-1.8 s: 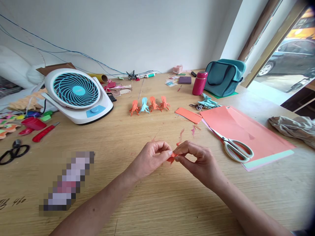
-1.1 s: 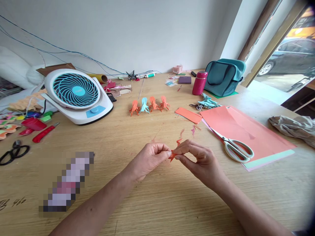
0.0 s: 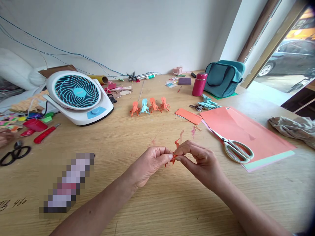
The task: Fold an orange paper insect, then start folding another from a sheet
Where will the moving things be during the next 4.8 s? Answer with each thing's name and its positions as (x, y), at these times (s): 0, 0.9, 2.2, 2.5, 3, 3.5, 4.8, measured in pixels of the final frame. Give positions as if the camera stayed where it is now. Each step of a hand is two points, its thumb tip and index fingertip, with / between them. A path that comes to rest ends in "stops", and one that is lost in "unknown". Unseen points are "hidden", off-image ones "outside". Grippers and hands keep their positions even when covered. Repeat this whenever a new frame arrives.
orange paper insect: (174, 157) (177, 155) (177, 156) (177, 153) (175, 157) (174, 164) (178, 169)
left hand: (176, 156)/(174, 163) (175, 156)/(175, 158) (174, 154)/(177, 159) (174, 153)/(175, 157) (169, 155)/(175, 156) (169, 156)/(175, 157) (173, 153)/(175, 156)

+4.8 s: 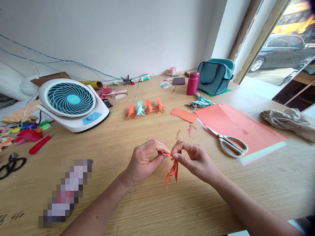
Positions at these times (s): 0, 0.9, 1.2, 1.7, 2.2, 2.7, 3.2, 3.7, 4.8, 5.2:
orange paper insect: (173, 168) (172, 164) (171, 156) (172, 155) (169, 151) (167, 152) (166, 154) (172, 159) (171, 157) (172, 161)
left hand: (167, 153)/(170, 156) (168, 153)/(169, 153) (166, 148)/(164, 150) (164, 145)/(160, 146) (160, 141)/(157, 143) (160, 143)/(156, 145) (156, 141)/(152, 142) (163, 148)/(157, 150) (166, 148)/(165, 151) (169, 154)/(170, 154)
right hand: (172, 154)/(173, 159) (172, 152)/(173, 157) (177, 143)/(170, 147) (184, 136)/(178, 130) (175, 148)/(172, 134) (177, 150)/(176, 130) (178, 146)/(176, 143) (180, 146)/(179, 144) (176, 152)/(174, 145) (173, 152)/(174, 155)

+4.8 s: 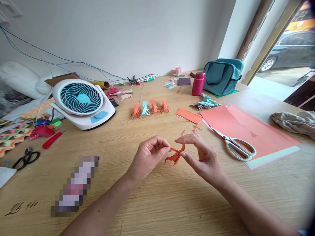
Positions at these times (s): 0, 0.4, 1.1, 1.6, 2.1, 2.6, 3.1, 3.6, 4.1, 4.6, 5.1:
left hand: (171, 147)/(169, 150) (174, 154)/(174, 153) (170, 153)/(174, 154) (171, 154)/(176, 155) (170, 153)/(173, 158) (171, 150)/(172, 153) (169, 152)/(168, 154) (170, 153)/(169, 154) (171, 153)/(169, 152) (172, 152)/(170, 152) (171, 153)/(173, 153)
right hand: (180, 152)/(178, 145) (177, 152)/(179, 155) (178, 153)/(178, 155) (177, 153)/(179, 156) (176, 154)/(177, 159) (179, 151)/(181, 156) (176, 153)/(177, 157) (175, 155)/(174, 157) (175, 154)/(174, 155) (175, 154)/(175, 156) (177, 152)/(178, 155)

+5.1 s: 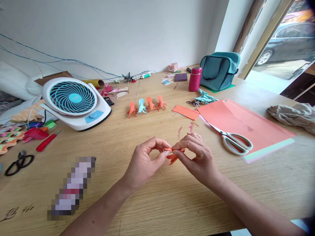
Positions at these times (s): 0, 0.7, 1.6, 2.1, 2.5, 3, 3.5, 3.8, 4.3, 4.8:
left hand: (167, 151)/(169, 151) (168, 150)/(170, 149) (168, 149)/(169, 152) (168, 150)/(168, 153) (166, 149)/(169, 154) (165, 149)/(167, 153) (164, 149)/(166, 154) (163, 148)/(165, 154) (164, 151)/(166, 157) (168, 150)/(170, 153)

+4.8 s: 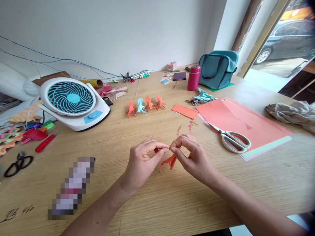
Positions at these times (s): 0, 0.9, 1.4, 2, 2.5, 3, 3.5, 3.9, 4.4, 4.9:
left hand: (166, 149)/(169, 152) (161, 148)/(163, 154) (167, 150)/(169, 153) (167, 152)/(168, 156) (167, 151)/(166, 157) (166, 151)/(167, 155) stops

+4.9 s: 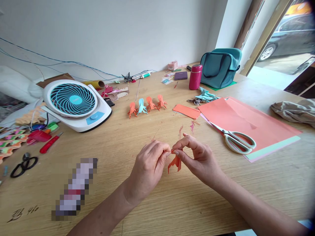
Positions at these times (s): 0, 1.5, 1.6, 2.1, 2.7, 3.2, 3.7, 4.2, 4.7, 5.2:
orange paper insect: (175, 161) (177, 156) (176, 156) (176, 160) (170, 152) (171, 153) (172, 156) (175, 155) (174, 157) (174, 158)
left hand: (167, 150)/(170, 157) (171, 154)/(172, 156) (169, 154)/(171, 157) (167, 153)/(170, 157) (169, 153)/(172, 155) (169, 153)/(171, 156) (167, 153)/(170, 159) (171, 152)/(172, 149) (169, 150)/(169, 155) (167, 148)/(167, 157)
right hand: (174, 150)/(175, 153) (178, 151)/(178, 151) (178, 151)/(178, 151) (176, 151)/(178, 147) (175, 150)/(175, 155) (175, 150)/(174, 155) (174, 150)/(175, 156) (176, 147)/(177, 152) (175, 148)/(177, 152) (175, 150)/(176, 155)

